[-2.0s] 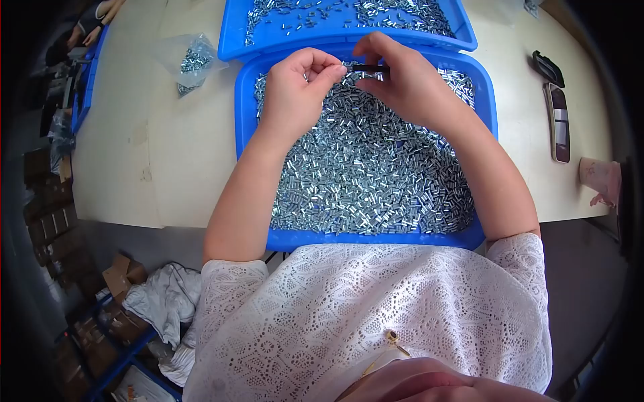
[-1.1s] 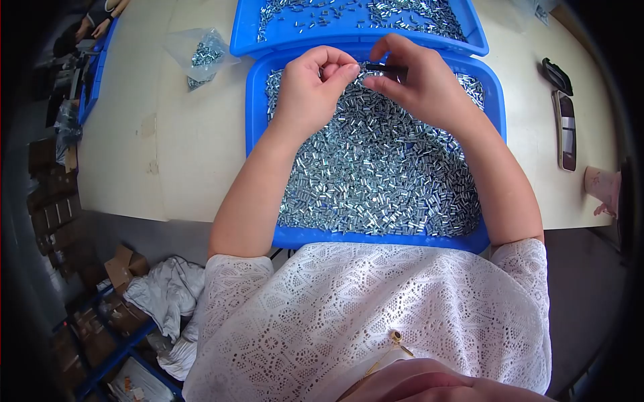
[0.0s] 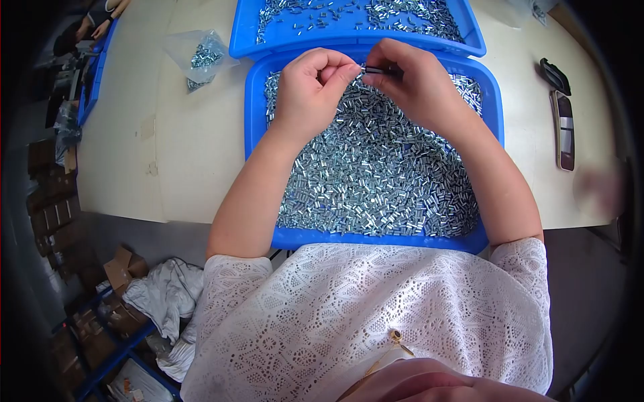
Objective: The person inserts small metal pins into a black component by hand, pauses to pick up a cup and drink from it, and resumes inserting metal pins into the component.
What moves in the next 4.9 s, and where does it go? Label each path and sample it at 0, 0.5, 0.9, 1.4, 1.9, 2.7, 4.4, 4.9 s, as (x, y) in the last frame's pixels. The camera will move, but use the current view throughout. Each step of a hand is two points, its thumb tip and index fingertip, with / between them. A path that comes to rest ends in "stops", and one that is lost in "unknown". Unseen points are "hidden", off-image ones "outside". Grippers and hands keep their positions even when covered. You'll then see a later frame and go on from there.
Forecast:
left hand: (355, 70)/(349, 70) (355, 71)/(349, 71) (356, 71)/(350, 70) (358, 72)/(353, 70) (357, 66)/(350, 76) (352, 66)/(356, 81) (357, 74)/(352, 69) (358, 75)/(352, 69)
right hand: (368, 72)/(370, 65) (369, 79)/(373, 73) (372, 79)/(374, 72) (373, 73)/(374, 73) (373, 72)/(379, 74) (377, 76)/(377, 64) (377, 71)/(376, 63) (375, 63)/(376, 59)

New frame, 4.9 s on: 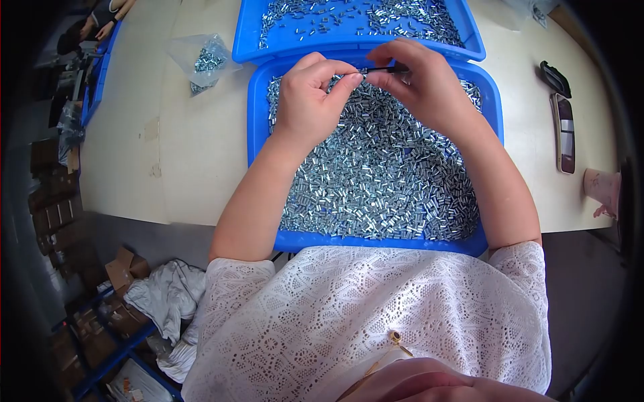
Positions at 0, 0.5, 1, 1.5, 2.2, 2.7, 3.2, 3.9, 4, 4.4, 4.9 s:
black rod-shaped component: (387, 68) (392, 62) (380, 57) (377, 60) (369, 66) (374, 62) (374, 64) (375, 63) (371, 62) (373, 59) (383, 44)
small silver metal pin: (363, 71) (359, 75) (363, 72) (359, 71) (357, 70) (358, 69) (358, 69) (356, 67) (354, 67) (353, 63) (356, 45)
left hand: (358, 80)/(352, 75) (361, 77)/(360, 81) (362, 84)/(357, 76) (360, 80)/(355, 73) (355, 79)/(352, 68) (355, 78)/(352, 68) (353, 77)/(351, 67) (353, 75)/(348, 66) (354, 74)/(347, 65) (353, 68)/(346, 67) (324, 63)/(340, 59)
right hand: (375, 68)/(376, 64) (394, 68)/(395, 60) (390, 49)/(382, 44) (386, 56)/(386, 51) (376, 55)/(386, 72) (381, 43)/(388, 70) (380, 49)/(387, 74) (379, 50)/(389, 75) (381, 45)/(389, 75) (383, 52)/(381, 65) (389, 50)/(382, 43)

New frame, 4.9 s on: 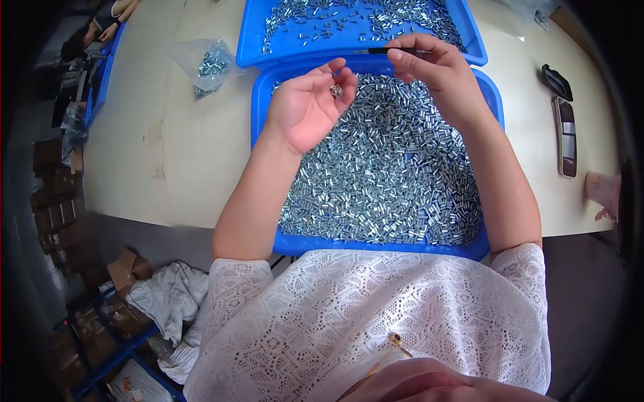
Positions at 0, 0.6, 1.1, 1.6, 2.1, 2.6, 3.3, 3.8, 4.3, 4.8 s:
black rod-shaped component: (385, 50) (378, 56) (374, 66) (365, 64) (365, 65) (367, 65) (375, 62) (374, 62) (376, 67) (372, 69)
small silver metal pin: (359, 51) (351, 57) (345, 69) (344, 65) (344, 66) (348, 68) (352, 66) (349, 65) (355, 69) (358, 73)
left hand: (327, 69)/(343, 64) (329, 67)/(346, 60) (328, 56)/(344, 68) (329, 57)/(339, 64) (331, 59)/(340, 64) (340, 64)/(348, 69) (346, 68)/(354, 78) (340, 62)/(349, 72) (353, 75)/(352, 72) (355, 81)/(353, 75)
right hand: (391, 57)/(385, 49) (385, 61)/(381, 52) (376, 72)/(374, 66) (374, 60)/(372, 71) (376, 54)/(376, 74) (376, 64)/(377, 68) (380, 68)/(379, 57) (381, 67)/(377, 54) (380, 57)/(384, 71) (382, 55)/(387, 73)

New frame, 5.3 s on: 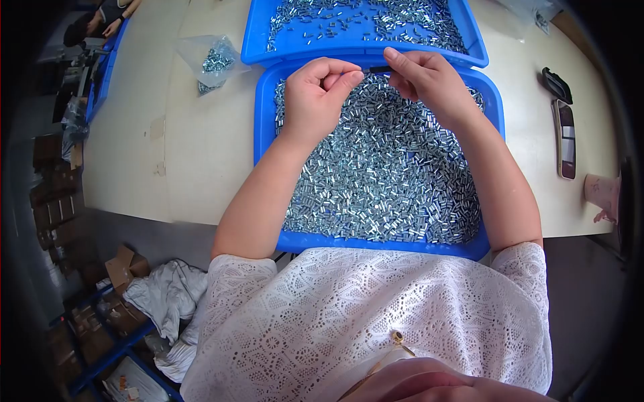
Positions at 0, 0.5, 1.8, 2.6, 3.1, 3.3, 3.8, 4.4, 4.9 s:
left hand: (358, 76)/(356, 71) (358, 77)/(353, 70) (358, 75)/(352, 71) (354, 68)/(355, 70) (354, 71)/(354, 70) (354, 71)/(354, 68) (352, 68)/(350, 72) (359, 77)/(351, 74) (350, 69)/(347, 94)
right hand: (382, 56)/(393, 83) (388, 47)/(390, 76) (387, 49)/(387, 76) (381, 69)/(386, 65) (383, 70)/(387, 67) (384, 73)/(386, 66) (386, 75)/(386, 65) (381, 76)/(383, 71) (387, 79)/(387, 75)

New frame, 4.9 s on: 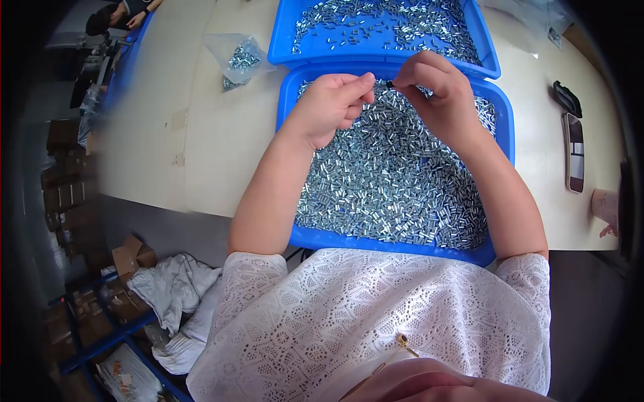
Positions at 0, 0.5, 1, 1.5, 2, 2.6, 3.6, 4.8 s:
black rod-shaped component: (392, 84) (423, 69) (424, 66) (407, 75) (406, 77) (404, 76) (407, 81) hidden
left hand: (371, 74)/(367, 97) (236, 49)/(223, 51) (356, 57)/(370, 61) (363, 71)/(377, 68) (377, 75)/(377, 77) (383, 82)/(377, 79) (383, 81)/(376, 78) (390, 86)/(383, 89)
right hand: (405, 85)/(405, 81) (418, 69)/(422, 65) (416, 69)/(420, 61) (401, 82)/(401, 71) (401, 83)/(401, 72) (399, 80)/(400, 71) (396, 82)/(397, 71) (402, 94)/(403, 85)

